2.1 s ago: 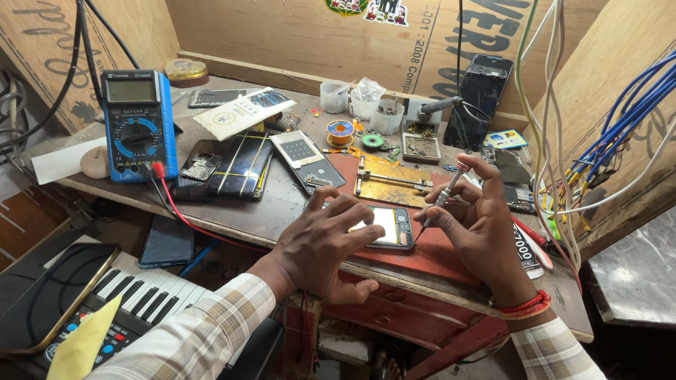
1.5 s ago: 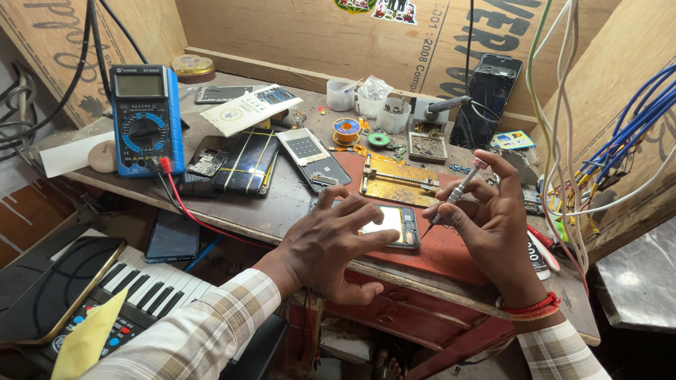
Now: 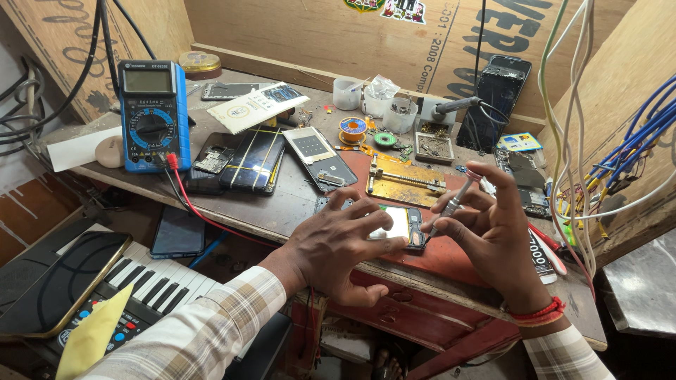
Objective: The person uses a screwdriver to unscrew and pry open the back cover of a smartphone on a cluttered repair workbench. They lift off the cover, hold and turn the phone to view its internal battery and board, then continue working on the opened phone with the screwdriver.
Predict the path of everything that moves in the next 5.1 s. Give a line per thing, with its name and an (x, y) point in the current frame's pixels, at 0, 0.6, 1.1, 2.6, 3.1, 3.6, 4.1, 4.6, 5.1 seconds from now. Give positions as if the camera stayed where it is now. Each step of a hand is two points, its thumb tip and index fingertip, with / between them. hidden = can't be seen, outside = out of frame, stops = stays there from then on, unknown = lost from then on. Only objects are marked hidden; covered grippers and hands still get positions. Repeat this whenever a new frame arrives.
silver precision screwdriver with pink cap: (449, 209) (466, 268) (458, 272) (485, 254) (490, 252) (490, 255) (489, 255) (492, 242) (483, 235)
left hand: (380, 294)/(403, 246) (383, 288)/(385, 246) (385, 287)/(385, 246) (385, 287)/(381, 247) stops
right hand: (439, 224)/(469, 168) (446, 271)/(513, 262) (437, 273)/(497, 268) (472, 255)/(539, 245) (474, 251)/(541, 244) (473, 255)/(540, 245) (474, 255)/(540, 246) (475, 245)/(544, 234) (465, 235)/(530, 219)

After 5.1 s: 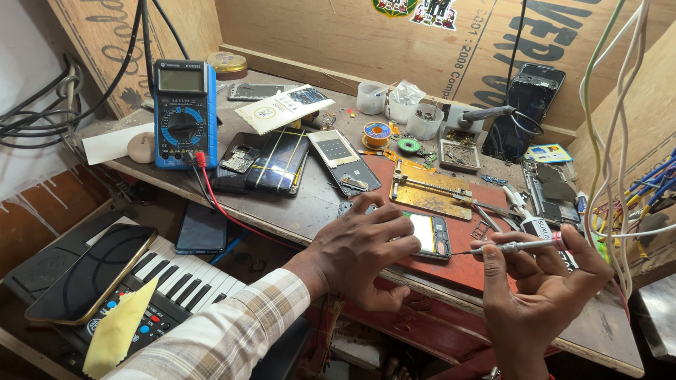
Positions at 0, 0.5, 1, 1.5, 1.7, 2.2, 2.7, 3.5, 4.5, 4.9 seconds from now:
silver precision screwdriver with pink cap: (509, 247) (508, 247) (509, 248) (506, 246) (504, 246) (485, 226) (474, 216) stops
right hand: (489, 247)/(561, 234) (489, 247)/(558, 233) (490, 247)/(561, 233) (487, 246)/(554, 231) (484, 246)/(551, 228) (470, 237)/(518, 191) (459, 237)/(496, 175) (469, 235)/(499, 173) (468, 234)/(495, 180) (471, 228)/(498, 173)

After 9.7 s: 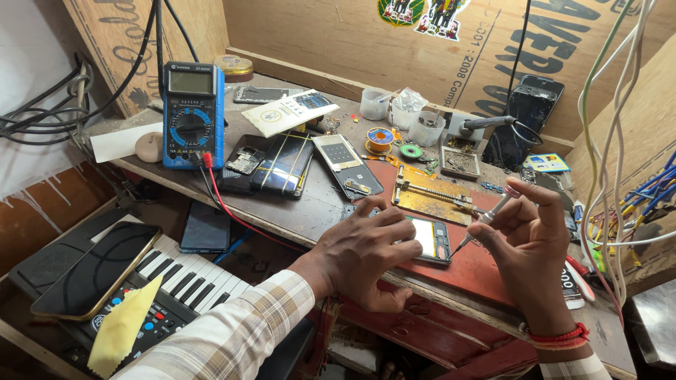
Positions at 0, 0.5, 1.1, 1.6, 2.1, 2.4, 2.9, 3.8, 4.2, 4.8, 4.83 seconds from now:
silver precision screwdriver with pink cap: (483, 222) (480, 219) (479, 220) (480, 222) (486, 221) (483, 221) (473, 214) (477, 217) (471, 212) (477, 219) (476, 220)
right hand: (471, 224)/(508, 176) (478, 228)/(501, 184) (469, 236)/(500, 183) (477, 234)/(500, 188) (472, 224)/(512, 180) (473, 225)/(506, 180) (475, 222)/(490, 175) (469, 217)/(494, 174) (470, 222)/(483, 178) (479, 225)/(493, 181) (477, 225)/(492, 179)

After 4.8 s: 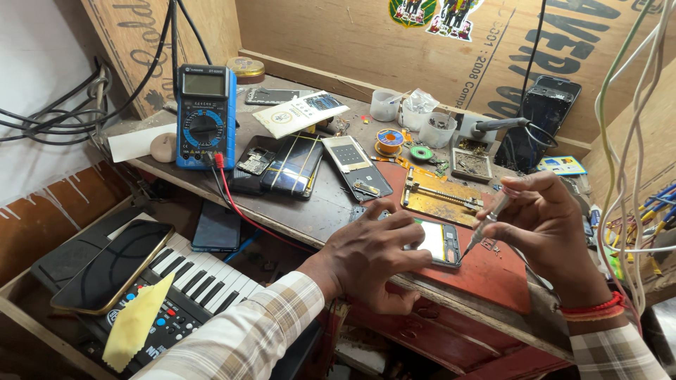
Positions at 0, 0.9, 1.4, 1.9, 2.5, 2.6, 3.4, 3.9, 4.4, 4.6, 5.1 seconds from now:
silver precision screwdriver with pink cap: (487, 223) (482, 221) (485, 220) (478, 215) (485, 212) (481, 214) (481, 214) (482, 214) (483, 210) (486, 210) (502, 213)
right hand: (488, 228)/(504, 181) (493, 229)/(505, 189) (485, 223)/(502, 181) (476, 232)/(491, 175) (479, 220)/(503, 169) (474, 224)/(496, 171) (475, 223)/(495, 172) (474, 223)/(495, 171) (477, 220)/(499, 169) (479, 218)/(502, 169) (492, 208)/(515, 176)

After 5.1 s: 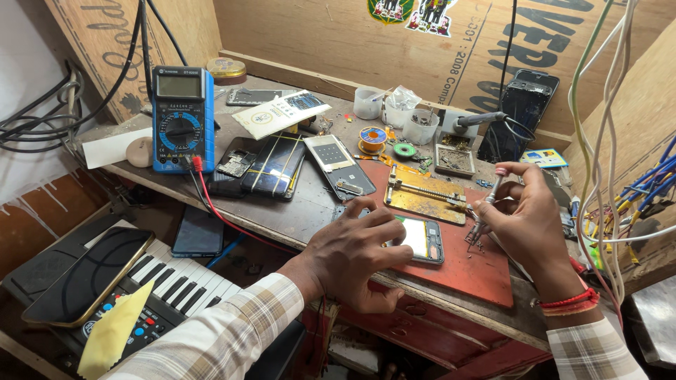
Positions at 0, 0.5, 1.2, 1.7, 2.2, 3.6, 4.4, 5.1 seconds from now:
silver precision screwdriver with pink cap: (486, 208) (491, 191) (471, 193) (467, 202) (465, 204) (426, 188) (430, 186) (450, 183)
left hand: (397, 295)/(392, 263) (397, 295)/(393, 261) (395, 297)/(411, 248) (398, 292)/(407, 249) (399, 292)/(397, 256) (396, 292)/(398, 256) (397, 291)/(398, 255) (395, 289)/(396, 244)
right hand: (476, 203)/(498, 170) (482, 192)/(514, 153) (467, 201)/(492, 161) (463, 206)/(487, 161) (460, 209)/(481, 163) (421, 198)/(414, 151) (423, 193)/(421, 149) (440, 181)/(442, 141)

